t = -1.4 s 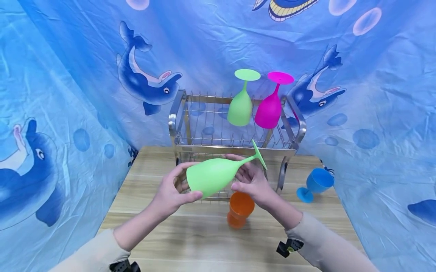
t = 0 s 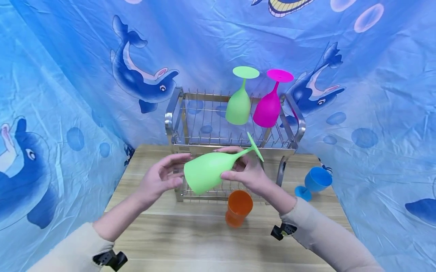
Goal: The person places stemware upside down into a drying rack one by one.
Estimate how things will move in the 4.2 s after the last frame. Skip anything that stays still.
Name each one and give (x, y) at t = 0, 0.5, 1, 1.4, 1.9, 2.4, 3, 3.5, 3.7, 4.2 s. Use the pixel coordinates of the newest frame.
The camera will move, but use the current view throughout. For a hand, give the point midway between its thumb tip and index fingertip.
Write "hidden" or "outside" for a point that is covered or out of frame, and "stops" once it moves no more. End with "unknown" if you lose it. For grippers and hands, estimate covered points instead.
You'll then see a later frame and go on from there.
green plastic wine glass: (215, 168) (220, 158) (225, 125) (214, 102) (204, 102) (205, 105) (204, 102) (205, 99) stops
left hand: (182, 167) (156, 129) (164, 120) (166, 122) (165, 122) (166, 123) (165, 123) (165, 123) (165, 123) (160, 125)
right hand: (214, 163) (220, 153) (222, 119) (211, 98) (198, 99) (197, 103) (195, 99) (198, 93) (205, 92) (234, 109)

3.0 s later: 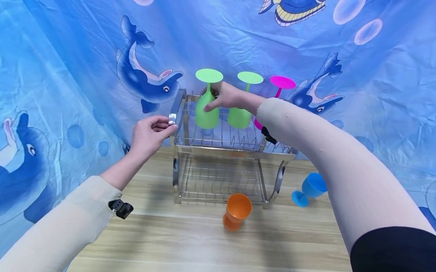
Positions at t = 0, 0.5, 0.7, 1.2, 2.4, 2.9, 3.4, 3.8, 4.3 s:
orange plastic wine glass: (236, 212) (236, 212) (236, 212) (236, 212) (236, 212) (236, 212) (239, 209) (238, 209) (228, 199)
left hand: (169, 124) (169, 124) (169, 123) (165, 125) (218, 192) (239, 202) (241, 207) (240, 208) (227, 195)
right hand: (200, 101) (203, 95) (210, 94) (239, 113) (268, 190) (271, 195) (271, 196) (270, 197) (262, 197)

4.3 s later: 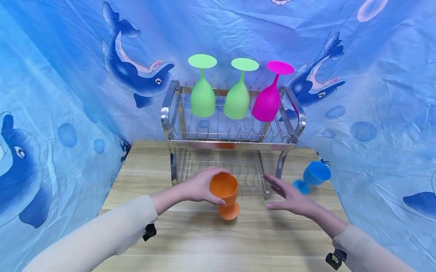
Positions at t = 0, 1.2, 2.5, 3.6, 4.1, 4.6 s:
orange plastic wine glass: (225, 194) (204, 178) (214, 177) (203, 175) (218, 181) (220, 183)
left hand: (224, 190) (195, 172) (197, 184) (181, 183) (197, 186) (199, 186)
right hand: (261, 190) (213, 190) (222, 179) (255, 173) (226, 183) (220, 181)

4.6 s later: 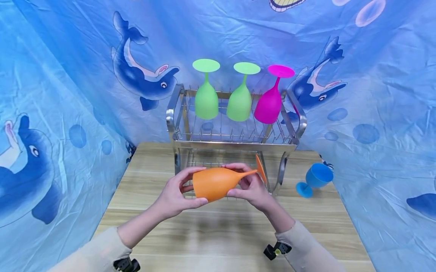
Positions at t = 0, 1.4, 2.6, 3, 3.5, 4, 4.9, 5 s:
orange plastic wine glass: (223, 181) (240, 167) (281, 105) (283, 98) (280, 107) (276, 114) stops
left hand: (202, 185) (179, 156) (165, 117) stops
right hand: (222, 180) (241, 165) (282, 101) (281, 95) (278, 102) (272, 111) stops

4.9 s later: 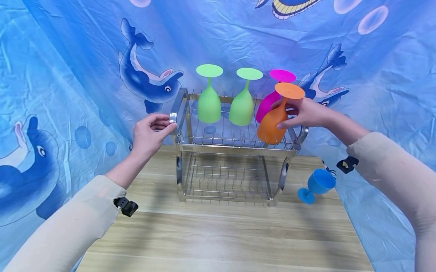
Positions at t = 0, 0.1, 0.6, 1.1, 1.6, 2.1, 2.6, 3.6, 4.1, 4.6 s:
blue plastic wine glass: (317, 184) (317, 184) (317, 184) (317, 184) (317, 184) (318, 182) (318, 181) (321, 183) (297, 185) (254, 180)
left hand: (169, 120) (169, 120) (169, 120) (162, 124) (152, 143) (159, 161) (164, 174) (175, 186) (189, 190) (209, 189)
right hand: (274, 116) (276, 116) (314, 118) (333, 153) (335, 177) (328, 180) (324, 180) (331, 182) (304, 181) (260, 176)

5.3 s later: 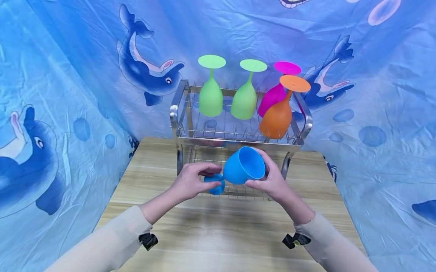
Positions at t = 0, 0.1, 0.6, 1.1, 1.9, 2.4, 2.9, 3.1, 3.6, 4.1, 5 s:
blue plastic wine glass: (237, 169) (237, 169) (234, 168) (222, 176) (217, 180) (218, 179) (223, 178) (219, 177) (211, 175) stops
left hand: (217, 178) (218, 178) (216, 177) (202, 183) (196, 186) (197, 179) (171, 173) (171, 181) (192, 177) (204, 170) (207, 175)
right hand: (243, 164) (243, 164) (242, 162) (241, 173) (229, 180) (232, 180) (236, 179) (233, 179) (225, 178) (223, 178) (222, 181)

